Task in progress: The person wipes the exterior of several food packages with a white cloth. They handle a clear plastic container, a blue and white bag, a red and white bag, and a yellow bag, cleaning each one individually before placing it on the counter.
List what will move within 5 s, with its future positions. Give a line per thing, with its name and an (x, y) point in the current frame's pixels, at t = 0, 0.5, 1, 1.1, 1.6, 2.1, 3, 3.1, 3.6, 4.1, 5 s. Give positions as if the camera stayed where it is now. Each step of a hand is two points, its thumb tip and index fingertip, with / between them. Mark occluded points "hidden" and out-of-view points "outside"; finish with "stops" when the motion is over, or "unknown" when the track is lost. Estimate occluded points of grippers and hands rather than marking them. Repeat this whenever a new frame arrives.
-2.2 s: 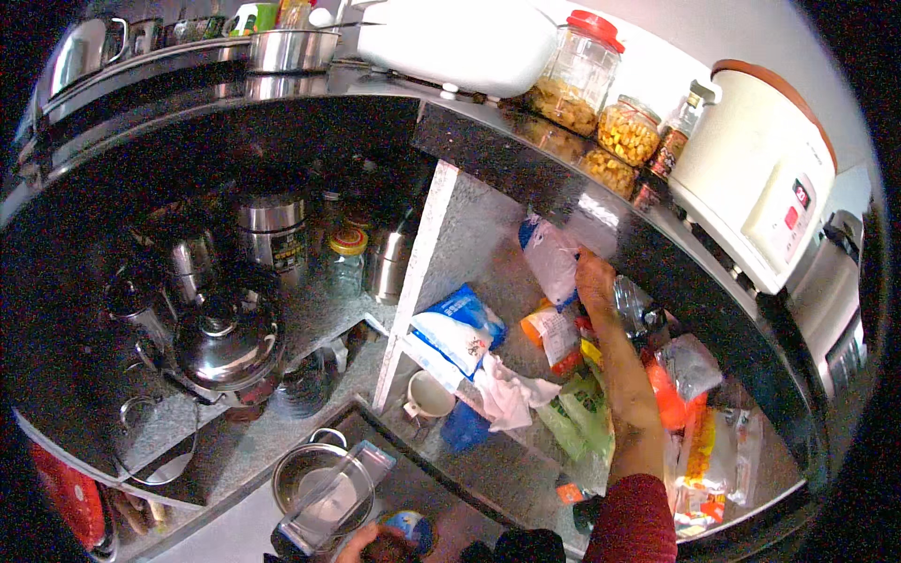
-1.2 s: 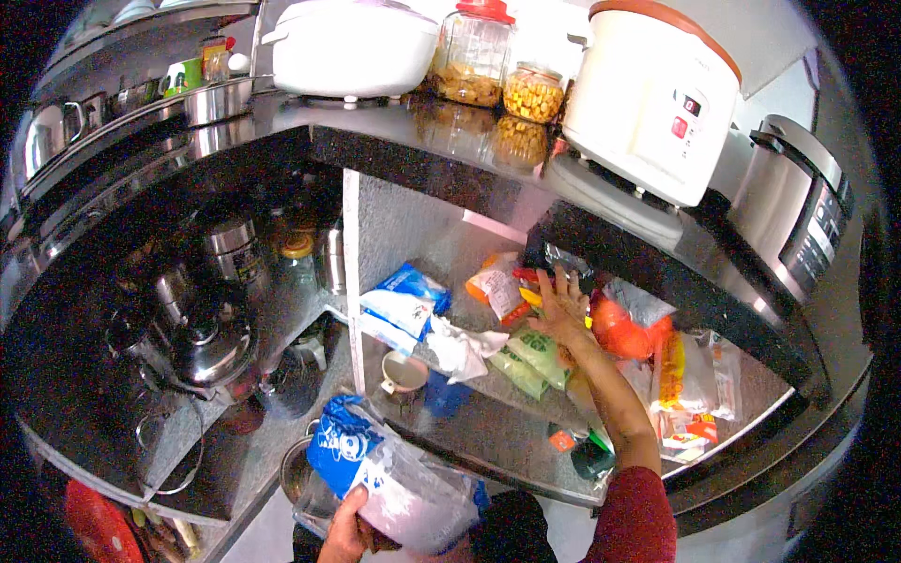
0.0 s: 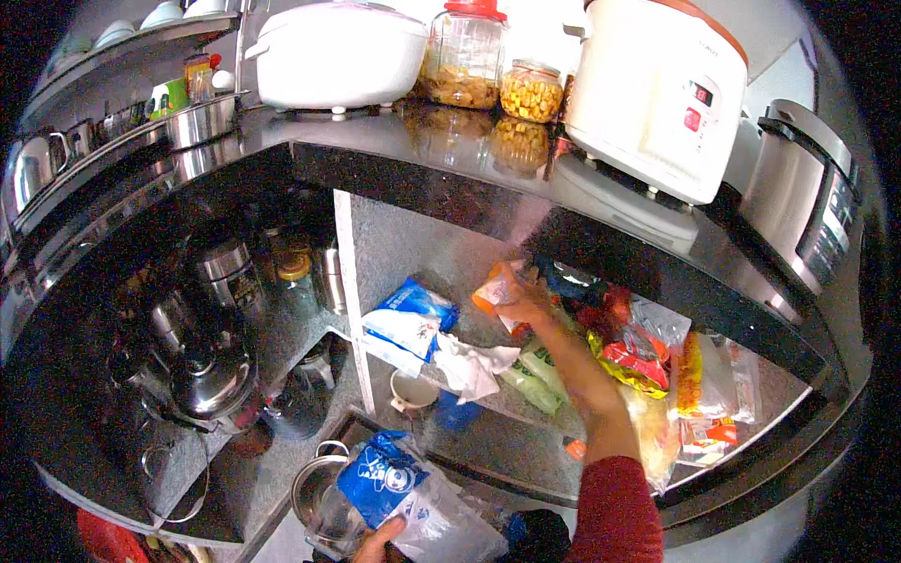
blue and white plastic bag: (420, 504) (414, 506) (412, 516) (416, 517) (443, 517) (432, 495) (404, 507) (399, 501) (417, 521) (425, 553) (342, 488)
brown cloth: hidden hidden outside outside outside (422, 562) (528, 494) (435, 527) (399, 465) (383, 493) (391, 554)
orange and white food bag: (503, 293) (500, 265) (634, 329) (674, 353) (669, 351) (674, 363) stops
left hand: (394, 513)/(412, 513) (381, 511)/(401, 515) (378, 527)/(395, 514) (381, 526)/(396, 517) (414, 526)/(423, 519) (384, 518)/(412, 495) (381, 513)/(391, 491) (384, 509)/(399, 490) (413, 515)/(403, 491) (431, 529)/(412, 502) (315, 486)/(331, 476)
right hand: (500, 310)/(510, 263) (502, 288)/(519, 260) (648, 370)/(674, 315) (693, 407)/(721, 345) (663, 390)/(672, 354) (476, 467)/(464, 456) (559, 480)/(555, 481) (467, 517)/(472, 509) (422, 462)/(403, 441) (404, 504)/(388, 496) outside/(398, 558)

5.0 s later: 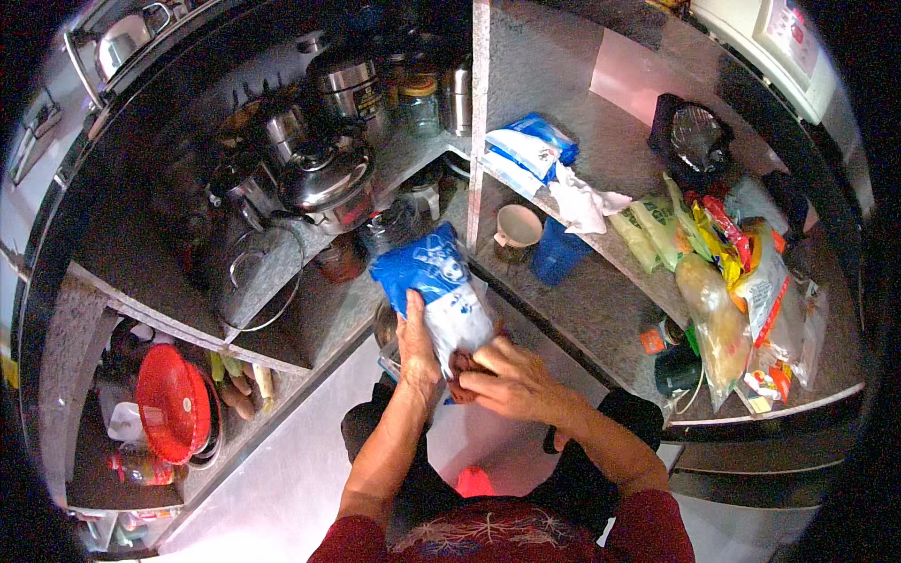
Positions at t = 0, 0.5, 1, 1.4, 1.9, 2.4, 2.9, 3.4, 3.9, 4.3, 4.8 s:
blue and white plastic bag: (436, 298) (481, 317) (479, 347) (439, 317) (479, 327) (473, 319) (468, 349) (454, 356) (459, 350) (437, 334) (464, 349)
brown cloth: (466, 377) (511, 286) (536, 285) (501, 351) (536, 319) (494, 336) (498, 343) (470, 331) (532, 278) (500, 368) (487, 316)
left hand: (411, 290)/(427, 287) (470, 314)/(468, 298) (464, 337)/(472, 326) (426, 310)/(431, 299) (458, 326)/(465, 309) (475, 331)/(443, 284) (442, 314)/(468, 306) (428, 317)/(450, 307) (424, 308)/(460, 302) (402, 298)/(440, 290) (437, 305)/(465, 297)
right hand: (481, 396)/(471, 383) (504, 305)/(518, 275) (534, 303)/(537, 274) (508, 368)/(501, 348) (526, 310)/(517, 293) (478, 338)/(491, 322) (505, 369)/(492, 350) (483, 359)/(463, 330) (530, 315)/(523, 285) (512, 382)/(497, 362) (496, 349)/(480, 310)

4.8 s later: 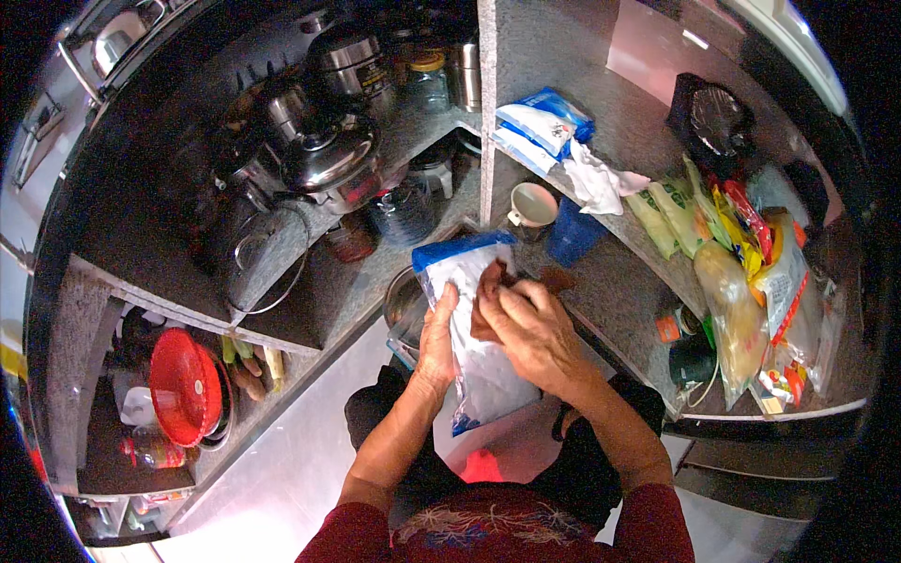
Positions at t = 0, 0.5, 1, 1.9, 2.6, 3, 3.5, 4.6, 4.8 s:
blue and white plastic bag: (473, 332) (424, 305) (435, 292) (419, 275) (437, 282) (441, 287) (445, 294) (501, 308) (498, 332)
brown cloth: (496, 298) (487, 344) (523, 333) (497, 320) (554, 271) (556, 287) (532, 308) (560, 249) (494, 280)
left hand: (445, 286)/(476, 277) (382, 277)/(424, 263) (377, 278)/(429, 257) (446, 287)/(436, 268) (446, 307)/(458, 280) (429, 330)/(460, 282) (428, 323)/(459, 280) (504, 344)/(512, 321) (508, 357)/(514, 330)
right hand: (505, 333)/(488, 292) (498, 376)/(483, 346) (516, 353)/(517, 310) (492, 346)/(488, 304) (554, 305)/(545, 276) (550, 307)/(546, 287) (533, 329)/(525, 315) (557, 287)/(554, 255) (518, 308)/(509, 281)

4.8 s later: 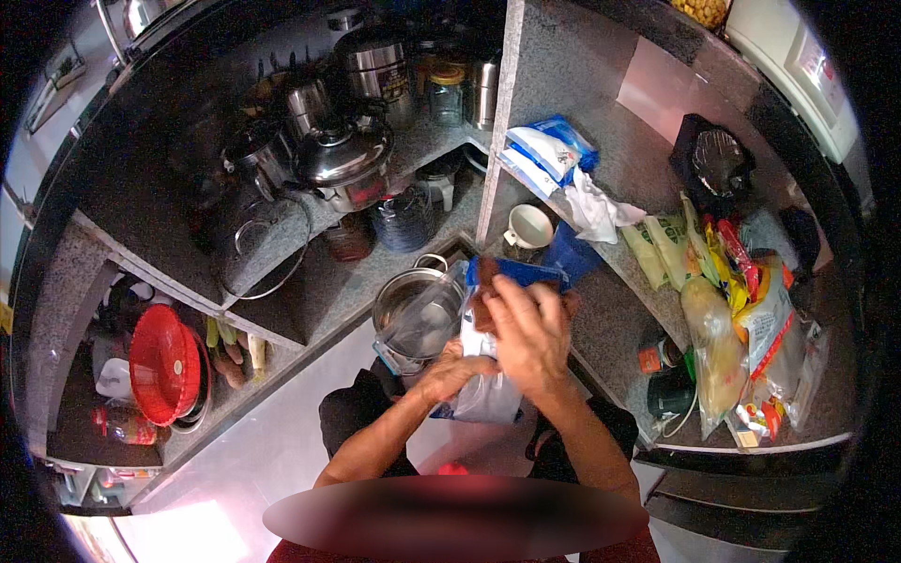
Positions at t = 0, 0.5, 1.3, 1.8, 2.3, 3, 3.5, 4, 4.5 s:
blue and white plastic bag: (486, 345) (490, 346) (488, 317) (510, 291) (470, 293) (445, 304) (438, 317) (489, 272) (399, 272)
brown cloth: (489, 293) (509, 287) (548, 315) (549, 311) (480, 384) (505, 318) (501, 353) (539, 364) (557, 339)
left hand: (492, 370)/(501, 345) (500, 368)/(506, 336) (499, 356)/(499, 329) (490, 339)/(461, 288) (467, 321)/(476, 306) (440, 305)/(461, 298) (414, 293)/(458, 284) (457, 307)/(461, 291) (404, 283)/(408, 270)
right hand: (509, 322)/(503, 295) (513, 318)/(511, 285) (525, 321)/(529, 289) (522, 311)/(553, 278) (479, 396)/(465, 373) (495, 337)/(505, 302) (490, 385)/(490, 339) (534, 337)/(540, 317) (548, 326)/(544, 321)

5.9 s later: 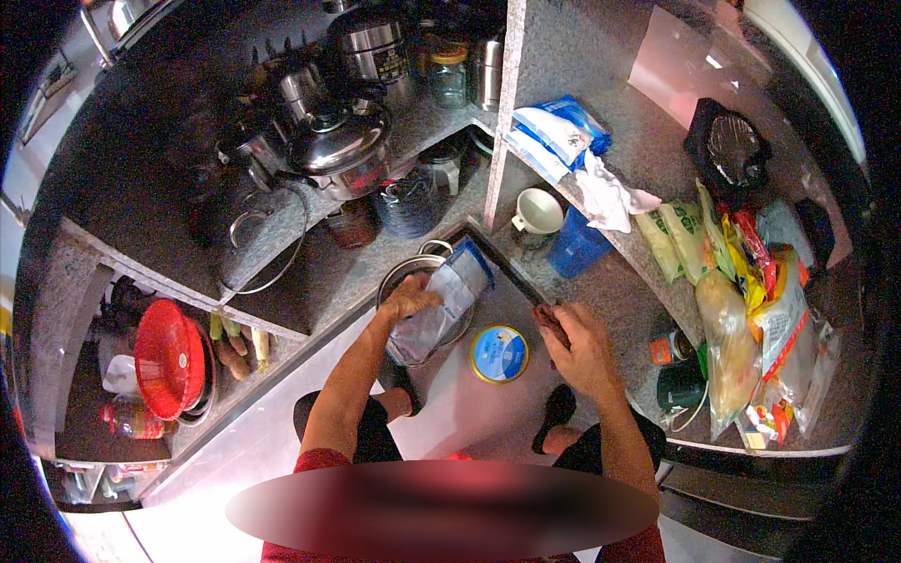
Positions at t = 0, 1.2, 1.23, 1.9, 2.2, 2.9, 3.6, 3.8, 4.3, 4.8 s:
blue and white plastic bag: (441, 301) (436, 300) (436, 301) (487, 324) (509, 329) (471, 291) (519, 303) (582, 261) (650, 112) (631, 94)
brown cloth: (550, 325) (525, 343) (524, 343) (536, 322) (551, 337) (528, 386) (606, 266) (622, 234) (651, 166) (622, 137)
clear plastic container: (441, 305) (430, 308) (430, 309) (486, 324) (504, 327) (464, 285) (517, 301) (579, 265) (647, 115) (628, 96)
left hand: (439, 301)/(432, 289) (426, 303)/(425, 298) (426, 302)/(428, 298) (485, 340)/(467, 316) (500, 334)/(484, 324) (462, 289)/(465, 297) (487, 289)/(514, 290) (481, 280)/(515, 275) (472, 298)/(482, 298) (463, 306)/(477, 307)
right hand: (549, 329)/(552, 312) (522, 341)/(517, 331) (523, 340)/(517, 329) (516, 297)/(530, 302) (535, 300)/(541, 315) (518, 397)/(521, 359) (526, 406)/(531, 396) (570, 374)/(582, 357) (641, 152)/(652, 135) (611, 122)/(623, 114)

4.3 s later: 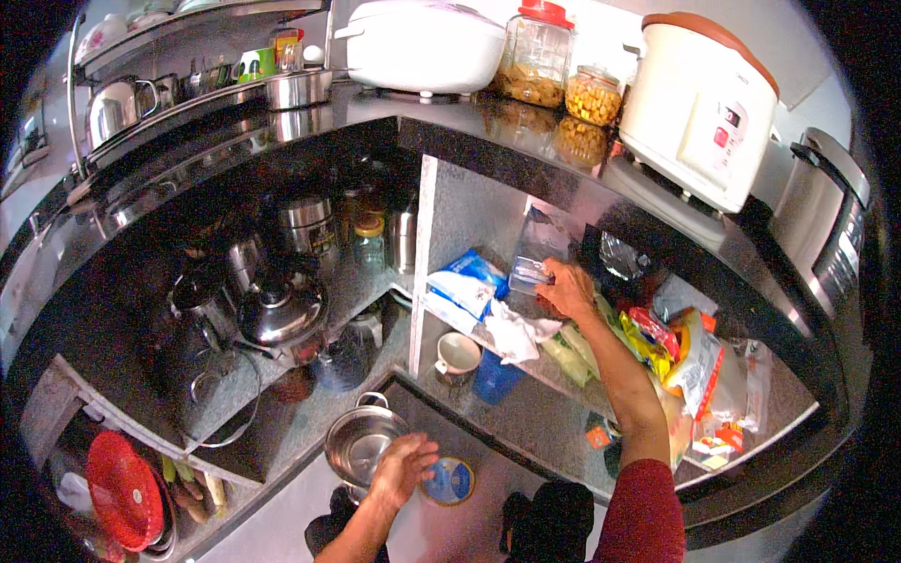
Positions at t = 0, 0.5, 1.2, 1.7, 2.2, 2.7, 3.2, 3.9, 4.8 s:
blue and white plastic bag: (543, 251) (527, 232) (513, 239) stops
brown cloth: (549, 297) (523, 273) (520, 281) (517, 324) (483, 473) (502, 468) (531, 455) (515, 453) (529, 454)
clear plastic container: (541, 255) (524, 234) (511, 242) stops
left hand: (416, 440)/(423, 438) (409, 447)/(421, 446) (411, 449)/(417, 446) (365, 424)/(366, 421) (322, 444)/(309, 446) (388, 446)/(361, 427) (410, 419)/(399, 395) (360, 444)/(331, 426) (503, 356)/(513, 343)
right hand: (538, 289)/(546, 271) (511, 263)/(521, 252) (502, 261)/(502, 248) (522, 296)/(519, 296) (474, 447)/(471, 445) (504, 444)/(499, 441) (536, 432)/(532, 428) (529, 429)/(523, 427) (538, 429)/(531, 427)

